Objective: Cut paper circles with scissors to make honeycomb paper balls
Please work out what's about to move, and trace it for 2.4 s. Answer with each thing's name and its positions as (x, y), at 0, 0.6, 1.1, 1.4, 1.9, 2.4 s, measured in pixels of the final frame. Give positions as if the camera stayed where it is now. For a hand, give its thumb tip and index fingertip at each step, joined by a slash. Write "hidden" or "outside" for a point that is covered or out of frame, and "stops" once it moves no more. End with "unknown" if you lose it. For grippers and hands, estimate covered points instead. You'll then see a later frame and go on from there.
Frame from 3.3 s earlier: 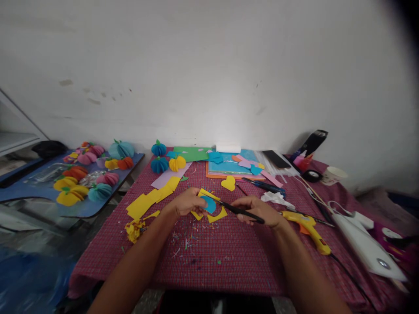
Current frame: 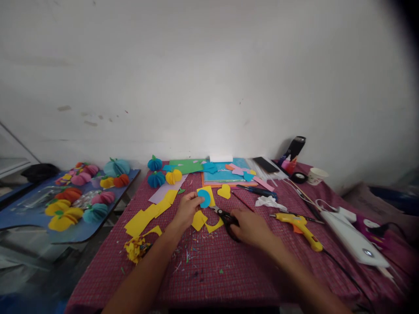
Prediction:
black-handled scissors: (227, 220) (237, 209) (233, 208) (227, 211) (225, 210) (220, 197)
yellow paper with blue circle template: (205, 197) (201, 194) (201, 195) (201, 194) (199, 193) (196, 192)
left hand: (205, 199)/(204, 199) (200, 195)/(197, 196) (201, 195)/(199, 196) (201, 195)/(199, 195) (199, 194)/(196, 195) (196, 193)/(194, 193)
right hand: (232, 223)/(232, 219) (239, 216)/(234, 212) (240, 217)/(232, 208) (235, 222)/(227, 211) (231, 222)/(224, 211) (227, 209)/(220, 199)

